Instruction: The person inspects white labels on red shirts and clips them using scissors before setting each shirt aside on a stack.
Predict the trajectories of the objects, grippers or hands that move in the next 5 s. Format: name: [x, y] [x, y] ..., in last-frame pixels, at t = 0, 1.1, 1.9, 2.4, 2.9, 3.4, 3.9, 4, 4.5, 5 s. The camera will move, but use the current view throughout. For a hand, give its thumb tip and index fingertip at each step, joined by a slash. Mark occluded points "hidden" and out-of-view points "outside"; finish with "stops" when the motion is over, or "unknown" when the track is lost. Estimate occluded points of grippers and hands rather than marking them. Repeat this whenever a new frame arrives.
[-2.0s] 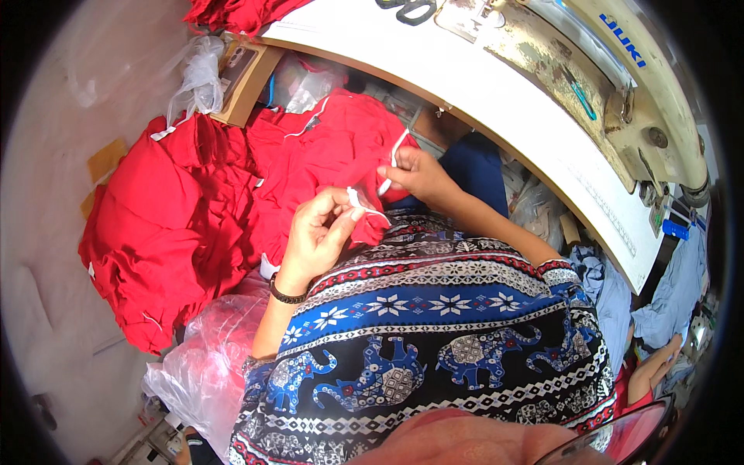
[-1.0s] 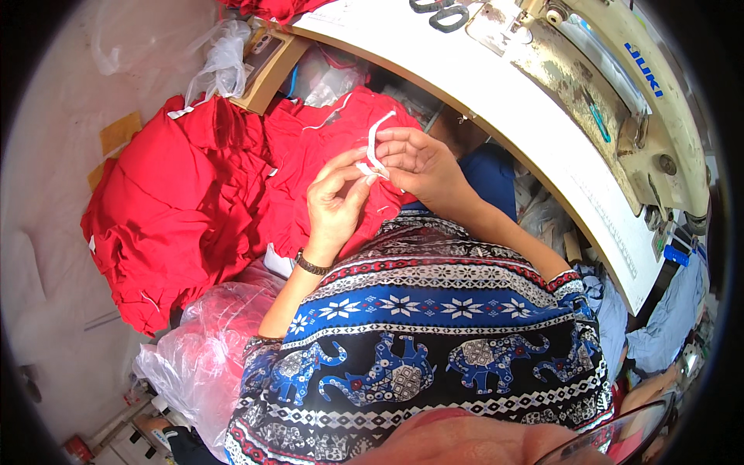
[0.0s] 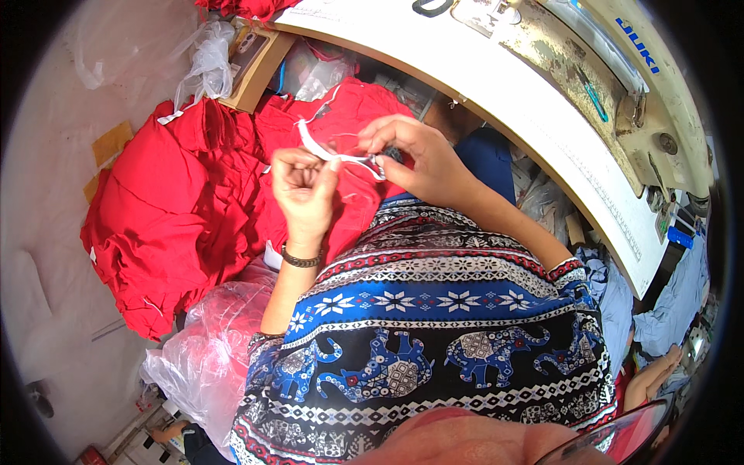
black-handled scissors: [434, 5] [434, 5] [434, 5] [434, 5] [434, 5] outside [344, 180] [345, 189] [354, 183] [392, 2]
red shirt with white neck tape: [351, 200] [358, 183] [366, 192] [375, 187] [377, 180] [373, 171] [363, 177] stops
left hand: [335, 163]/[307, 157] [370, 166]/[344, 162] [371, 165]/[342, 158] [382, 158]/[365, 134] [386, 141]/[374, 118] [415, 4]/outside [318, 216]/[320, 193] [328, 228]/[330, 201] [334, 217]/[341, 196] [388, 22]/[363, 22]
right hand: [375, 170]/[371, 150] [364, 199]/[360, 149] [383, 171]/[379, 162] [389, 161]/[392, 165] [394, 158]/[390, 158] [417, 148]/[410, 149] [406, 145]/[397, 144] [403, 148]/[394, 149] [398, 157]/[394, 165] [414, 176]/[415, 162]

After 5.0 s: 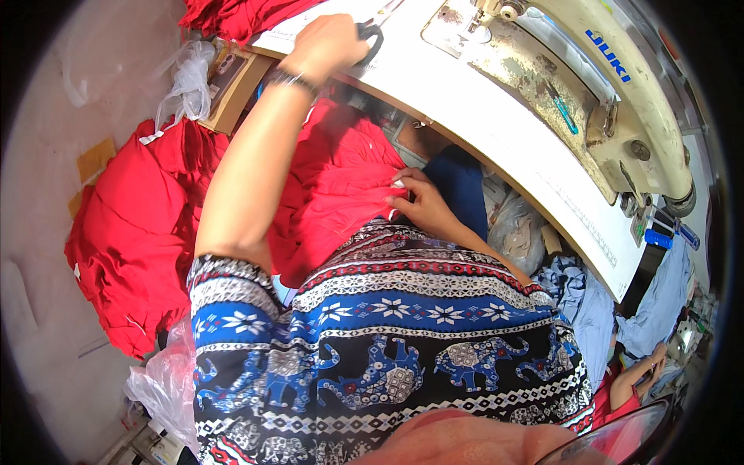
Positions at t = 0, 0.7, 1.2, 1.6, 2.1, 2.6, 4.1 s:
black-handled scissors: [374, 26] [416, 8] stops
red shirt with white neck tape: [339, 198] [299, 169] [191, 216] [275, 220] [279, 146] stops
red shirt with white neck tape: [147, 223] [147, 223] [147, 223] [147, 223] [139, 251] [214, 239] [300, 208]
left hand: [369, 45]/[346, 45] [174, 176]/[180, 146] [150, 317]/[148, 282] [253, 247]/[245, 218] [108, 263]/[103, 271] [389, 226]/[397, 209] [287, 190]/[290, 177]
right hand: [390, 196]/[391, 182] [388, 116]/[388, 91] [498, 95]/[479, 81] [383, 164]/[365, 140] [419, 185]/[413, 168] [356, 175]/[339, 163] [380, 176]/[373, 164]

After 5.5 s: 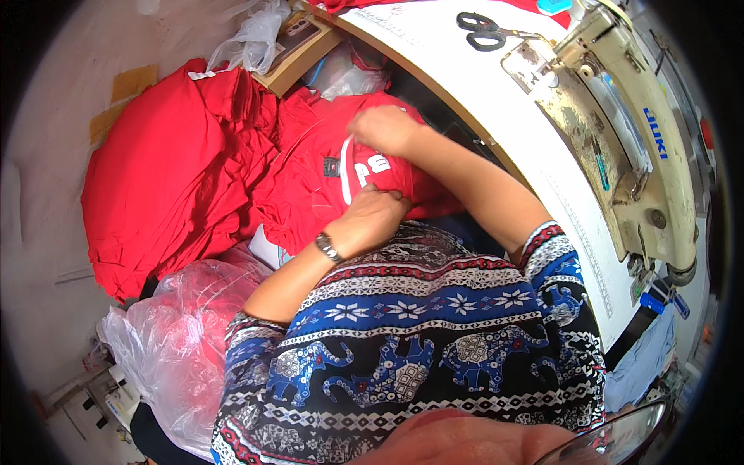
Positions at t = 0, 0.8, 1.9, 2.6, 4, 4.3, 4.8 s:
red shirt with white neck tape: [355, 174] [372, 192] [370, 192] [363, 202] [368, 200] [374, 205] [374, 206]
left hand: [394, 224]/[397, 210] [392, 177]/[391, 162] [375, 176]/[378, 175] [314, 192]/[318, 194] [385, 185]/[389, 178] [383, 183]/[383, 177] [377, 176]/[370, 176]
right hand: [361, 131]/[357, 123] [421, 159]/[405, 156] [392, 183]/[396, 172] [416, 186]/[423, 169] [402, 181]/[404, 173] [403, 185]/[399, 171] [396, 193]/[389, 180]

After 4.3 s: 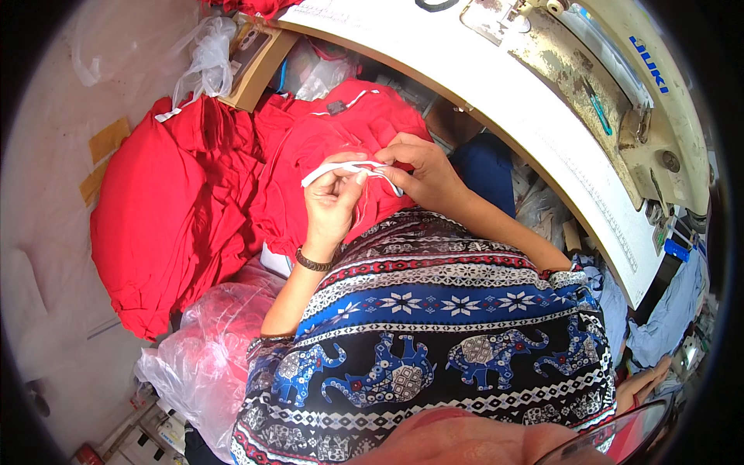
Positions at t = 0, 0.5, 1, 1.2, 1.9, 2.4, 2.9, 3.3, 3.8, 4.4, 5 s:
black-handled scissors: [438, 3] [438, 3] [438, 3] [438, 3] [438, 3] [438, 3] [438, 3] [438, 3] [438, 3] [438, 3] [386, 12]
red shirt with white neck tape: [360, 200] [360, 202] [365, 202] [366, 203] [351, 184] [371, 183] [380, 190] [387, 189] [390, 189] [374, 183] [373, 177]
left hand: [365, 177]/[362, 170] [357, 171]/[349, 172] [363, 178]/[344, 160] [369, 180]/[359, 169] [322, 158]/[315, 153] [375, 151]/[374, 147] [391, 154]/[387, 156] [396, 155]/[387, 155] [396, 152]/[387, 152] [379, 115]/[372, 106] [362, 30]/[350, 22]
right hand: [386, 173]/[378, 160] [379, 184]/[369, 172] [379, 180]/[374, 172] [382, 179]/[375, 169] [389, 168]/[392, 143] [412, 153]/[415, 131] [394, 151]/[393, 139] [398, 146]/[398, 135] [402, 147]/[404, 141] [406, 145]/[410, 124] [407, 136]/[413, 122]

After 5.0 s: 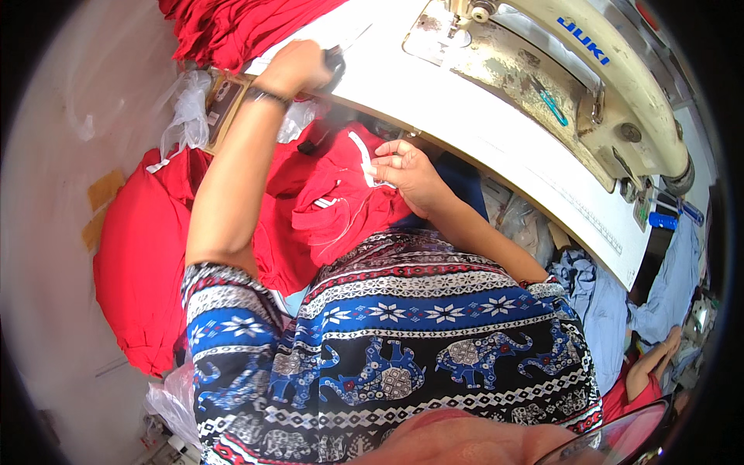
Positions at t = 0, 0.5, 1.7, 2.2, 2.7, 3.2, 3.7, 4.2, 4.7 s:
black-handled scissors: [337, 56] [300, 232] [335, 42] [371, 26] stops
red shirt with white neck tape: [346, 209] [334, 218] [332, 225] [337, 189] [205, 125] [301, 242] [314, 203] [303, 148] [303, 148]
red shirt with white neck tape: [142, 256] [142, 256] [142, 256] [142, 256] [142, 256] [142, 256] [142, 256] [134, 294] [185, 288]
left hand: [322, 74]/[311, 67] [292, 268]/[286, 248] [331, 63]/[311, 59] [308, 174]/[300, 156] [40, 233]/[28, 210] [217, 307]/[217, 288] [290, 286]/[294, 264] [190, 241]/[176, 223] [319, 253]/[329, 226]
right hand: [372, 168]/[377, 153] [354, 177]/[355, 158] [379, 225]/[372, 198] [378, 153]/[370, 137] unknown

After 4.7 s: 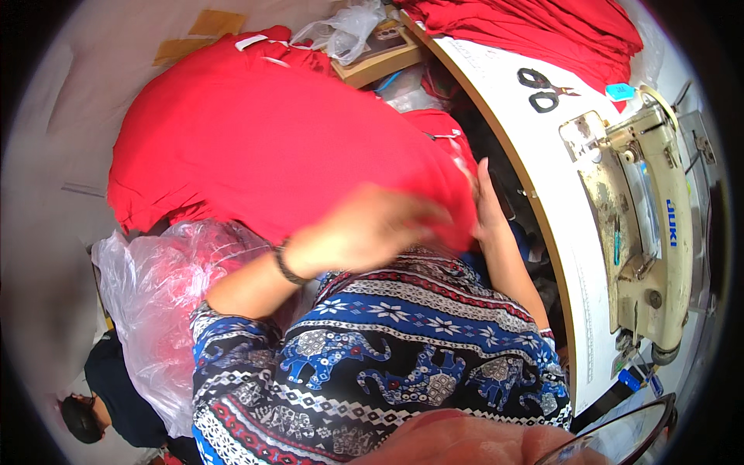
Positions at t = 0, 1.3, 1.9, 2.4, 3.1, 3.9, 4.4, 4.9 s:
red shirt with white neck tape: [320, 157] [400, 193] [541, 196] [470, 200] [482, 211] [461, 208] [434, 193] [436, 203]
left hand: [420, 225]/[442, 210] [446, 186]/[437, 170] [480, 102]/[485, 29] [373, 152]/[380, 139] [442, 171]/[437, 164] [438, 206]/[442, 199] [437, 233]/[445, 227] [428, 191]/[428, 182]
right hand: [472, 161]/[439, 158] [425, 263]/[402, 250] [462, 102]/[443, 80] [477, 181]/[464, 173] [459, 195]/[465, 181] [475, 200]/[478, 196] [450, 175]/[446, 179] [444, 191]/[439, 182]

